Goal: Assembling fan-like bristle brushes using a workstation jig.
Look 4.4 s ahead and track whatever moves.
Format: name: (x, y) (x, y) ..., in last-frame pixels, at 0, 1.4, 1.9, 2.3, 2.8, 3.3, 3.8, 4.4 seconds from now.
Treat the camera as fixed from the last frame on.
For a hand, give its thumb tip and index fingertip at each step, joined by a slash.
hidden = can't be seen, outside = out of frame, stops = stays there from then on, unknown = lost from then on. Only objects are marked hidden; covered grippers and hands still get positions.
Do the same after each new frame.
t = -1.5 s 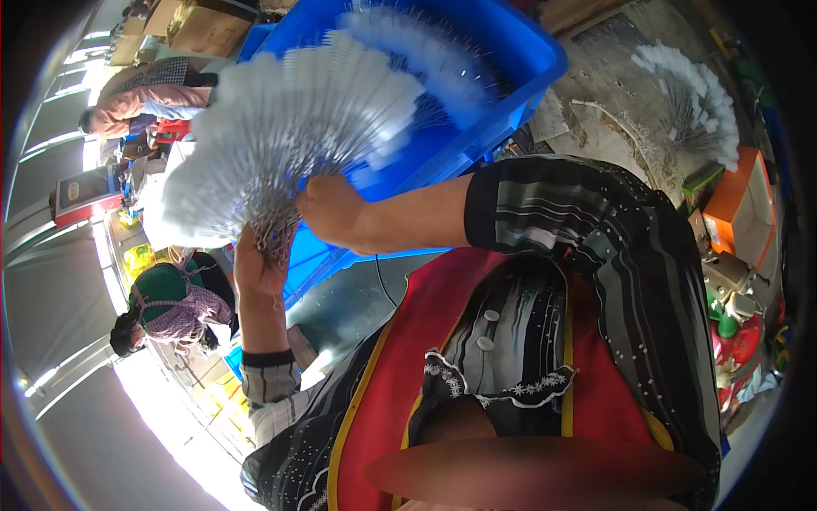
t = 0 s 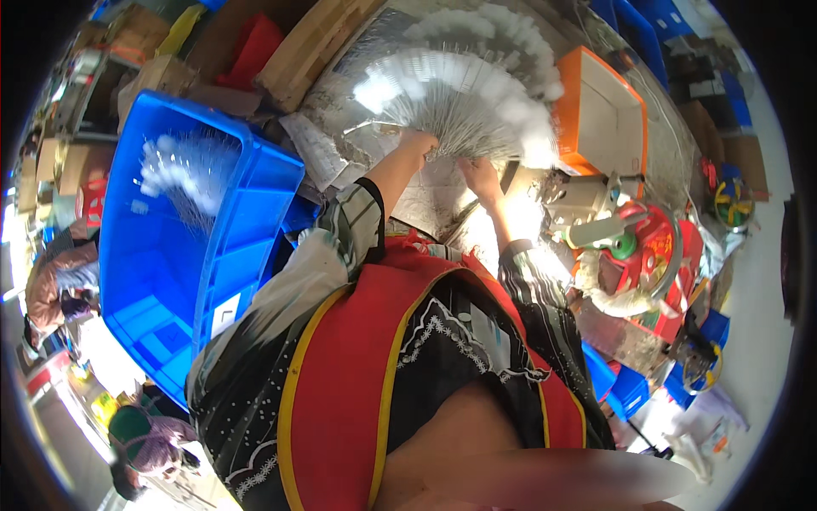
large fan bundle of white wire brushes: (457, 105) (404, 85) (404, 85) (404, 85) (404, 85) (404, 85) hidden hidden
large fan bundle of white wire brushes: (192, 176) (226, 177) (220, 178) (212, 173) (175, 188) (82, 166) (274, 106) (310, 94)
left hand: (437, 138)/(432, 131) (199, 192)/(181, 172) (202, 195)/(199, 171) (199, 193)/(216, 184) (181, 234)/(194, 229) (117, 256)/(113, 230) (290, 178)/(290, 158) (319, 136)/(328, 139)
right hand: (460, 158)/(471, 172) (201, 260)/(219, 251) (237, 238)/(252, 240) (211, 225)/(226, 224) (172, 232)/(196, 235) (126, 265)/(146, 241) (283, 166)/(310, 164) (319, 134)/(339, 136)

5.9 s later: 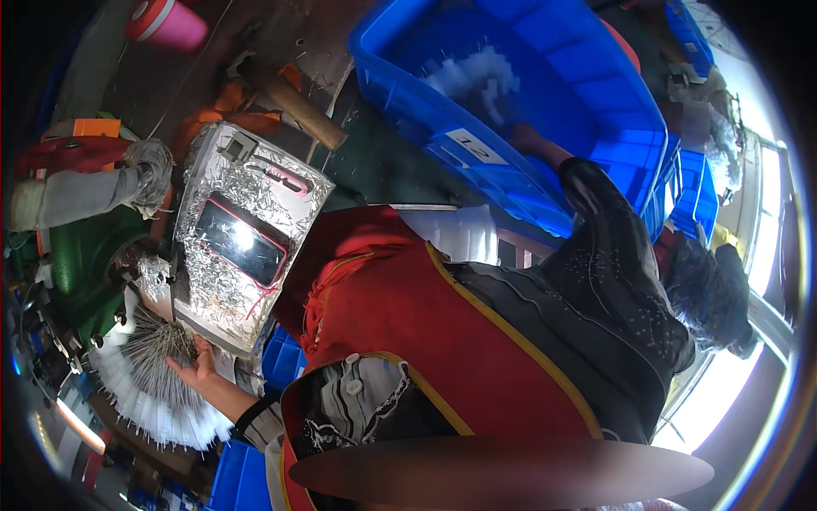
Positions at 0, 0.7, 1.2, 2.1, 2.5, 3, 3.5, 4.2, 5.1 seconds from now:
small bunch of white wire brushes: (475, 83) (454, 82) (493, 71) outside (97, 44) hidden hidden hidden hidden
left hand: (167, 355)/(193, 343) (179, 345)/(185, 337) (181, 339)/(187, 331) (187, 342)/(190, 335) (193, 340)/(193, 336) (205, 345)/(207, 334) (207, 356)/(206, 347) (190, 365)/(185, 356) (184, 369)/(183, 355)
right hand: (494, 151)/(506, 137) (466, 116)/(475, 110) (518, 122)/(530, 118) unknown

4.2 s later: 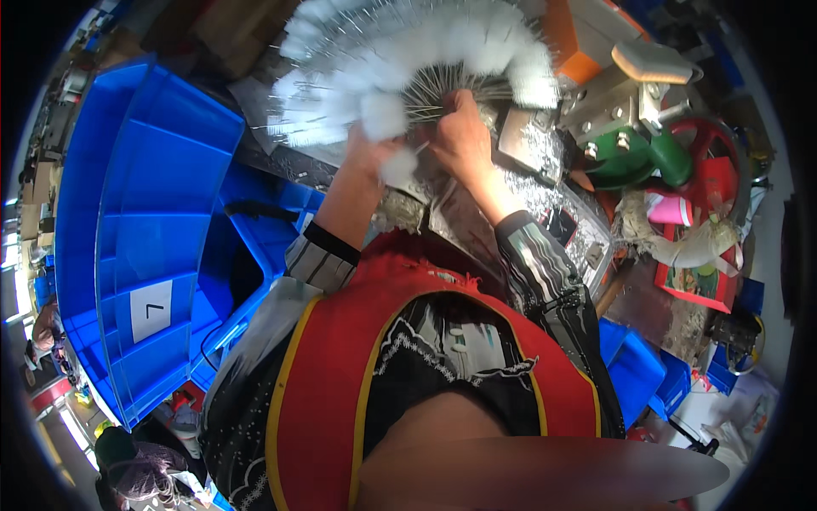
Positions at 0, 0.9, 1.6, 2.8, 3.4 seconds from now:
large fan bundle of white wire brushes: (408, 70) (395, 56) (397, 55) (398, 46) (431, 31)
left hand: (371, 104)/(384, 100) (408, 117)/(414, 116) (378, 73)/(390, 82) (402, 70)/(400, 60) (385, 57)/(395, 51)
right hand: (425, 129)/(444, 120) (423, 67)/(442, 66) (432, 79)/(463, 84) (429, 74)/(457, 42) (429, 67)/(437, 62)

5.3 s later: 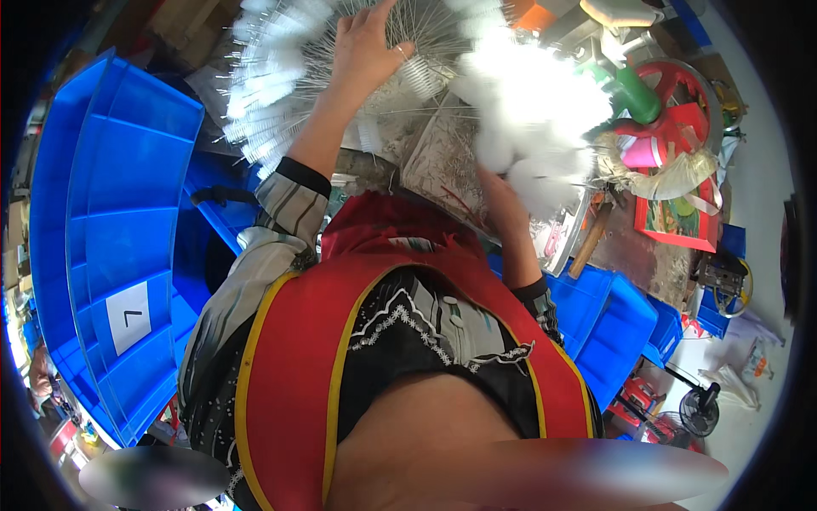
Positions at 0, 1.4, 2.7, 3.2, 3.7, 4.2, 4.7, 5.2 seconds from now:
handful of white wire brushes: (530, 121) (332, 89) (329, 63) (356, 94) (398, 93) (466, 141) (464, 158) (453, 144)
left hand: (413, 44)/outside (382, 102)/(383, 89) (342, 105)/(355, 91) (369, 137)/(378, 111) (407, 145)/(417, 123) (429, 186)/(434, 197) (428, 148)/(438, 155) (438, 130)/(426, 107)
right hand: (479, 164)/(485, 142) (460, 133)/(475, 136) (466, 54)/(462, 56) (438, 24)/(442, 32) (487, 133)/(486, 139) (459, 220)/(461, 205) (469, 199)/(481, 198) (430, 191)/(451, 184)

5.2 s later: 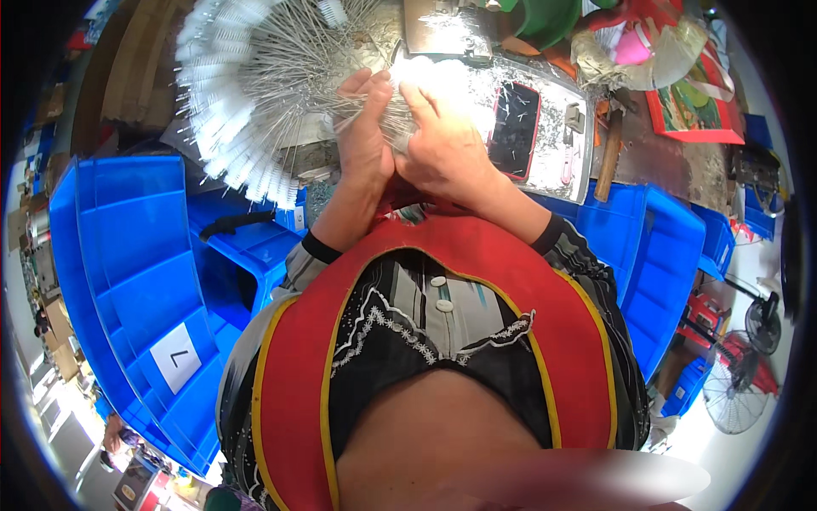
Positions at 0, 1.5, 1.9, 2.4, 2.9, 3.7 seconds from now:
handful of white wire brushes: (411, 100) (432, 109) (387, 74) (372, 78) (399, 79) (402, 61)
left hand: (389, 92)/(370, 74) (470, 117)/(463, 93) (360, 23)/(370, 16) (330, 38)/(344, 25) (375, 38)/(385, 28) (381, 20)/(396, 9)
right hand: (406, 155)/(427, 141) (473, 60)/(473, 24) (448, 70)/(459, 32) (462, 51)/(467, 32) (454, 70)/(458, 49) (656, 46)/(654, 58)

